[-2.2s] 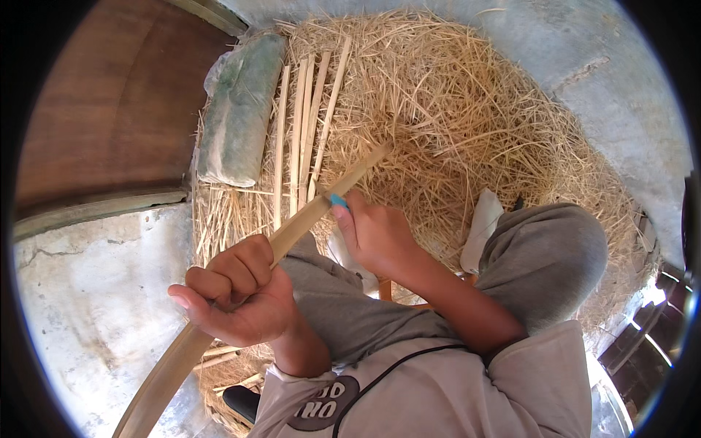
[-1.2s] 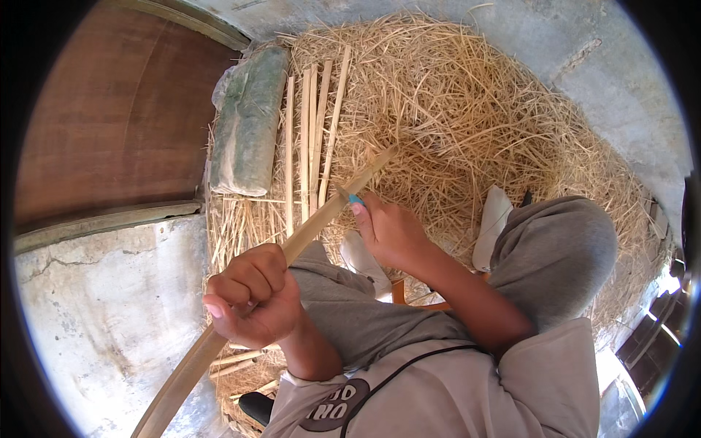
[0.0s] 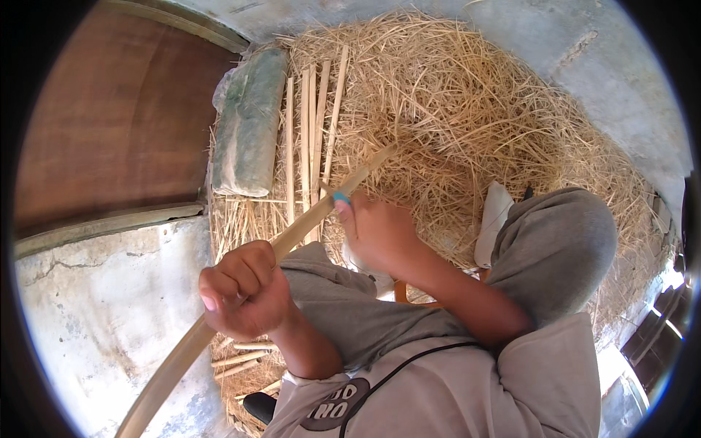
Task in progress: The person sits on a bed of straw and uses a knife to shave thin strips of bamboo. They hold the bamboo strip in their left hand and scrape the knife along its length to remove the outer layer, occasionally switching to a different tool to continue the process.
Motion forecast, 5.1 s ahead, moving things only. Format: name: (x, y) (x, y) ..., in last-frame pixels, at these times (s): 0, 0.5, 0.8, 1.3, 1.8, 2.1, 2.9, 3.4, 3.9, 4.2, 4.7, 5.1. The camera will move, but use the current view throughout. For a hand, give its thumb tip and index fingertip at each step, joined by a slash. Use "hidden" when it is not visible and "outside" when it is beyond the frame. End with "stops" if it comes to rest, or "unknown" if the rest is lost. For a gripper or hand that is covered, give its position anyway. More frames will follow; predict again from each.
long bamboo strip: (284, 243) (284, 243) (295, 237) (306, 244) (308, 245) (302, 240) (296, 237) (295, 241) (291, 241) (295, 238) (281, 240) (281, 249)
small blue-handled knife: (340, 197) (337, 205) (344, 201) (359, 202) (374, 190) (370, 190) (346, 197) (330, 207) (357, 190) (361, 188) (328, 203) (328, 204)
left hand: (201, 295)/(235, 301) (217, 325)/(239, 310) (241, 350)/(258, 323) (268, 336)/(267, 320) (274, 325)/(268, 317) (257, 304)/(258, 309) (236, 291)/(248, 301) (234, 288)/(247, 299) (235, 293)/(247, 301) (238, 292)/(251, 301) (208, 272)/(239, 295) (215, 276)/(243, 298)
right hand: (348, 199)/(361, 212) (345, 203)/(359, 215) (355, 200)/(367, 216) (362, 207)/(375, 219) (371, 198)/(383, 215) (367, 199)/(374, 213) (350, 203)/(362, 217) (338, 210)/(353, 222) (358, 199)/(369, 217) (359, 195)/(368, 210) (327, 214)/(346, 222) (327, 217)/(346, 224)

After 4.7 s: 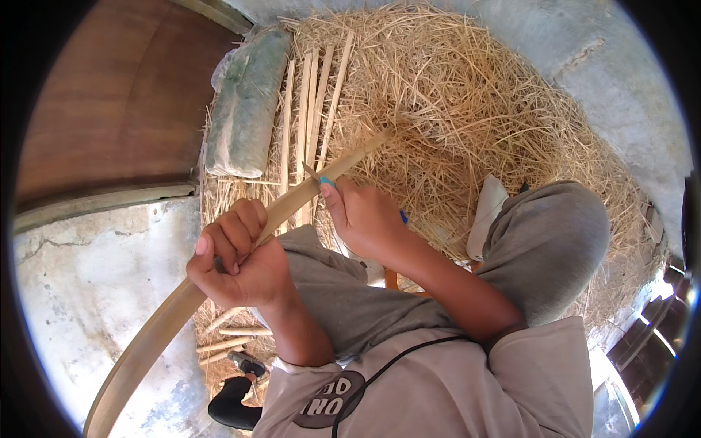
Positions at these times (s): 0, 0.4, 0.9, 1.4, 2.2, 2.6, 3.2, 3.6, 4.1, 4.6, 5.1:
long bamboo strip: (278, 211) (277, 220) (282, 218) (274, 219) (275, 217) (267, 216) (280, 215) (271, 216) (281, 215) (286, 210) (304, 218)
small blue-handled knife: (325, 182) (325, 183) (332, 185) (320, 188) (350, 172) (336, 174) (344, 171) (336, 175) (347, 167) (359, 164) (365, 178)
left hand: (200, 241)/(230, 268) (206, 245)/(234, 272) (206, 244)/(236, 272) (203, 245)/(233, 271) (201, 243)/(232, 268) (196, 239)/(223, 265) (204, 245)/(233, 270) (196, 244)/(224, 268) (210, 252)/(234, 272) (220, 259)/(237, 272) (282, 331)/(274, 298)
right hand: (324, 192)/(342, 202) (324, 196)/(343, 204) (331, 193)/(349, 208) (330, 192)/(347, 208) (350, 179)/(365, 194) (339, 181)/(355, 200) (345, 177)/(359, 193) (339, 180)/(354, 195) (351, 172)/(363, 189) (360, 170)/(372, 188) (372, 182)/(377, 201)

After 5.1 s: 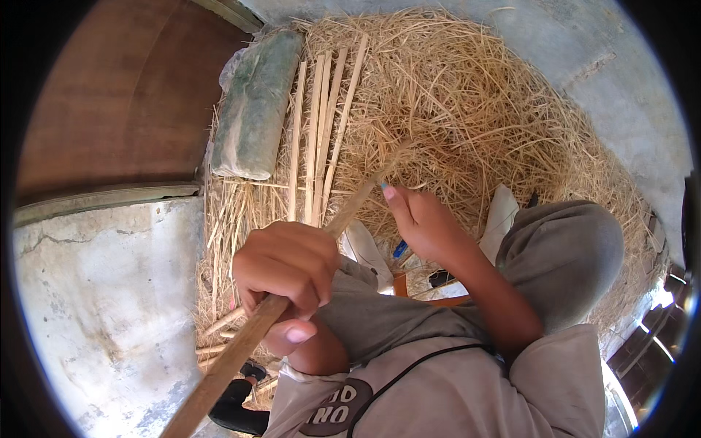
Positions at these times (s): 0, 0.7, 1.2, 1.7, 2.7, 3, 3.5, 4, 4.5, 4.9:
long bamboo strip: (334, 228) (338, 228) (327, 217) (314, 201) (323, 211) (330, 210) (286, 215) (284, 210) (293, 213) (301, 214)
small blue-handled knife: (383, 185) (404, 178) (385, 181) (602, 211) (539, 203) (520, 200) stops
long black knife: (533, 199) (533, 199) (533, 199) (533, 199) (544, 218) (548, 224) (595, 184) (339, 161) (367, 163) (352, 170)
left hand: (313, 350)/(298, 312) (295, 361)/(297, 307) (263, 330)/(281, 287) (194, 256)/(238, 249) (229, 279)/(261, 264) (238, 281)/(267, 264) (183, 233)/(227, 250) (192, 220)/(237, 246) (190, 242)/(229, 263) (196, 252)/(233, 271)
right hand: (391, 190)/(393, 209) (398, 185)/(403, 206) (384, 194)/(392, 207) (599, 204)/(594, 205) (537, 215)/(531, 203) (566, 227)/(564, 202) (632, 181)/(633, 174) (393, 200)/(406, 212) (388, 195)/(407, 202) (382, 202)/(402, 204)

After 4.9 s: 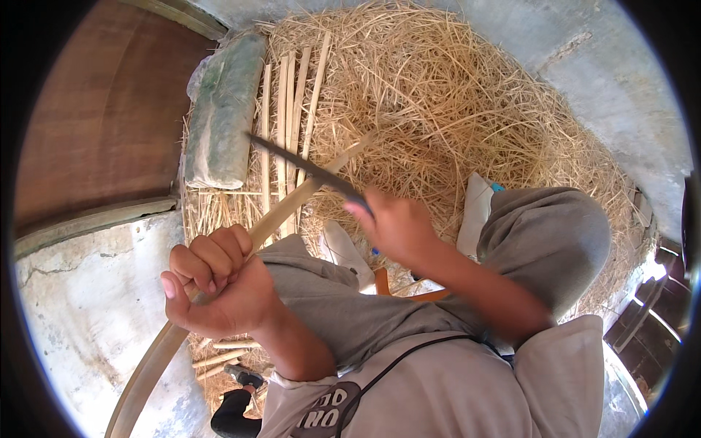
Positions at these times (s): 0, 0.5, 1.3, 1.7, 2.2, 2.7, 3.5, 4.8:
long bamboo strip: (262, 230) (245, 239) (229, 233) (242, 235) (227, 247) (212, 271) (212, 294) (243, 223)
long black knife: (319, 173) (331, 165) (335, 152) (349, 159) (285, 190) (349, 174) (296, 219) (402, 209)
left hand: (163, 280)/(203, 293) (127, 316)/(169, 320) (140, 250)/(179, 288) (154, 247)/(193, 285) (148, 257)/(182, 291) (122, 303)/(163, 333) (126, 327)/(169, 352) (154, 232)/(191, 269)
right hand: (352, 204)/(374, 203) (357, 198)/(376, 204) (356, 184)/(370, 201) (365, 186)/(380, 189) (340, 201)/(358, 202) (350, 183)/(361, 194) (339, 229)/(363, 233) (552, 199)/(560, 197)

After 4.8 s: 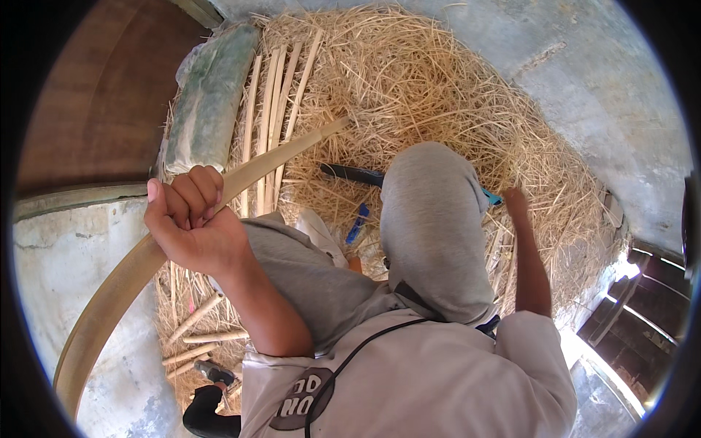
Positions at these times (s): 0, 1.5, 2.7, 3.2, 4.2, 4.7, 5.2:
long bamboo strip: (231, 183) (206, 220) (212, 220) (206, 224) (232, 212) stops
small blue-handled knife: (492, 198) (298, 161) (316, 152) (300, 163) (295, 160) (297, 163) (280, 177)
left hand: (147, 185)/(176, 230) (126, 349)/(167, 285) (129, 347)/(171, 287) (129, 343)/(167, 285) (147, 312)/(190, 260) (142, 307)/(187, 257) (149, 318)/(193, 255)
right hand: (507, 187)/(515, 186) (305, 165)/(316, 181) (311, 162)/(325, 169) (304, 167)/(319, 172) (295, 165)/(306, 179) (299, 165)/(310, 187) (281, 182)/(299, 208)

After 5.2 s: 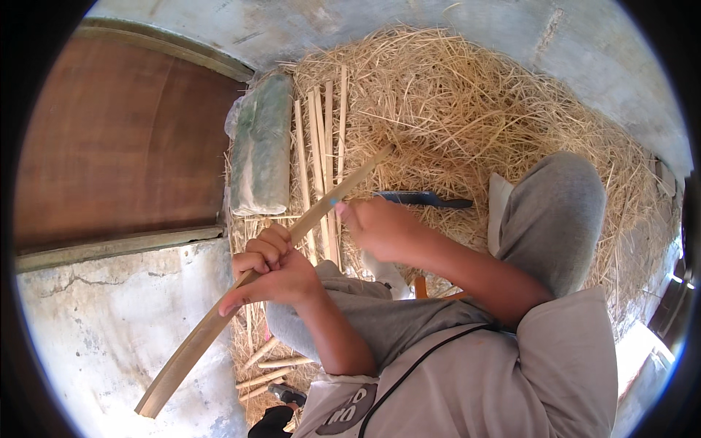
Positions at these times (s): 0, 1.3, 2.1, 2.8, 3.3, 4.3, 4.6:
long bamboo strip: (294, 234) (281, 264) (283, 268) (278, 275) (283, 269) (280, 271) (288, 264)
small blue-handled knife: (334, 203) (341, 208) (333, 214) (333, 215) (331, 218) (321, 231) (328, 224)
left hand: (219, 320)/(262, 272) (210, 388)/(192, 333) (209, 380)/(220, 332) (209, 380)/(220, 335) (215, 372)/(230, 333) (210, 374)/(237, 334) (213, 384)/(240, 336)
right hand: (339, 206)/(361, 228) (342, 212)/(366, 234) (340, 220)/(359, 235) (340, 220)/(359, 233) (334, 226)/(359, 245) (338, 225)/(359, 244) (341, 224)/(365, 245)

